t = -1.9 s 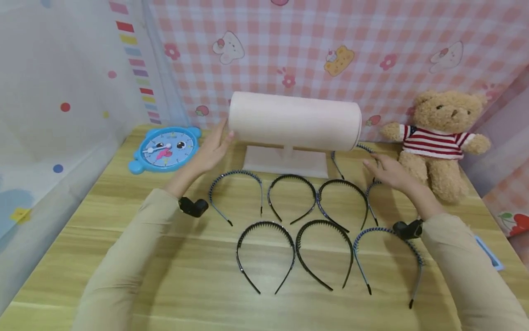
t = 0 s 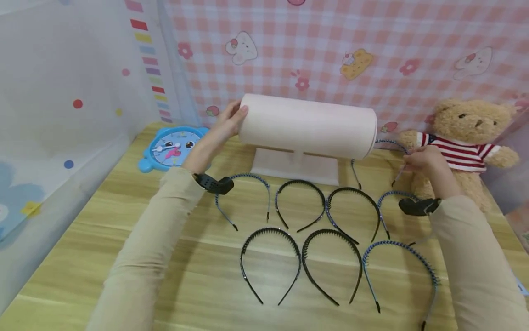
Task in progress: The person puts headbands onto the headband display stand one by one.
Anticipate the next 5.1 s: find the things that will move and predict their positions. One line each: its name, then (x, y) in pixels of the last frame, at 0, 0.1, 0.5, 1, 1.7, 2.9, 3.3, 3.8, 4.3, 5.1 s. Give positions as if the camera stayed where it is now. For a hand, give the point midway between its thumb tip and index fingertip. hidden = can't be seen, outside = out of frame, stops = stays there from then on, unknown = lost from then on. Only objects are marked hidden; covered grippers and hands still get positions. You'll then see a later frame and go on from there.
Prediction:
blue toothed headband: hidden (389, 136) (394, 116) (373, 126) (374, 125) (312, 121) (279, 119) (266, 117) (255, 117) (254, 117)

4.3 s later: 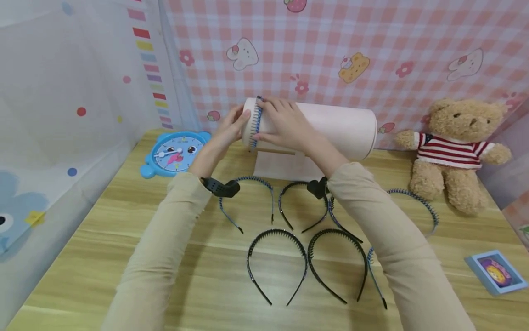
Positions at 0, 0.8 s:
right hand: (254, 121) (391, 146)

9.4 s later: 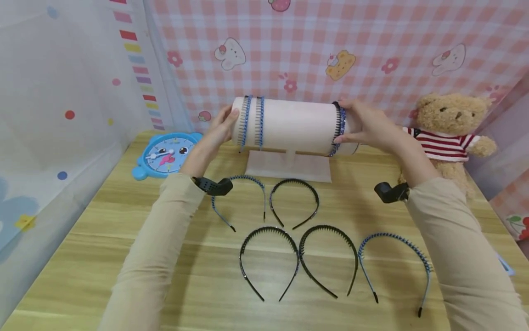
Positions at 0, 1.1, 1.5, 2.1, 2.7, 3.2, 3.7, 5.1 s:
black headband with blue rhinestones: (340, 126) (283, 121) (272, 121) stops
black headband with blue rhinestones: (294, 179) (294, 179) (294, 179) (294, 179) (294, 179) (294, 179) (343, 156) (362, 127)
right hand: (332, 124) (278, 118) (266, 116) (298, 113) (342, 167) (309, 186) (352, 173) (357, 119)

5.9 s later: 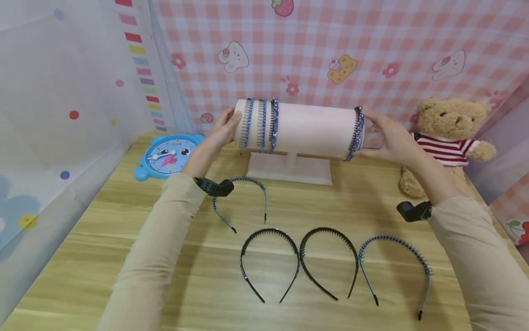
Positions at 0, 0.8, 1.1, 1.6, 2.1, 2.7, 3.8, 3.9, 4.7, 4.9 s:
black headband with blue rhinestones: (358, 130) (324, 127) (306, 126) (288, 125) stops
blue toothed headband: (241, 178) (241, 178) (241, 178) (241, 178) (241, 178) (240, 179) (310, 167) (319, 163) (382, 133) (370, 116)
right hand: (354, 134) (321, 128) (303, 126) (285, 124) (297, 124) (258, 187) (330, 170) (340, 170) (362, 147) (350, 148)

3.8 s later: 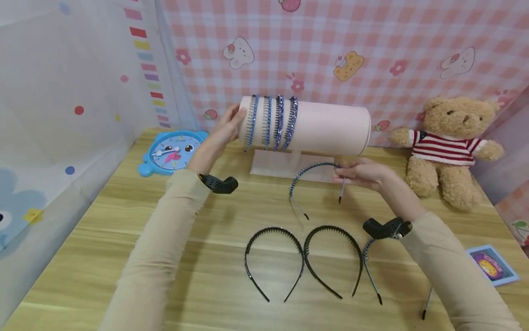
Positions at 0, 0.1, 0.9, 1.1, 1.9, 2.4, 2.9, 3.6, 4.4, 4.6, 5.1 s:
blue toothed headband: (314, 165) (324, 161) (389, 132) (376, 114) (358, 126) (341, 126) (312, 126) (306, 125) stops
blue toothed headband: (371, 242) (371, 242) (371, 242) (371, 242) (371, 242) (371, 242) (371, 242) (371, 242) (404, 229) (396, 203) (405, 160)
right hand: (335, 168) (344, 168) (368, 146) (355, 146) (358, 126) (336, 123) (308, 124) (359, 141) (398, 227) (395, 204) (386, 155)

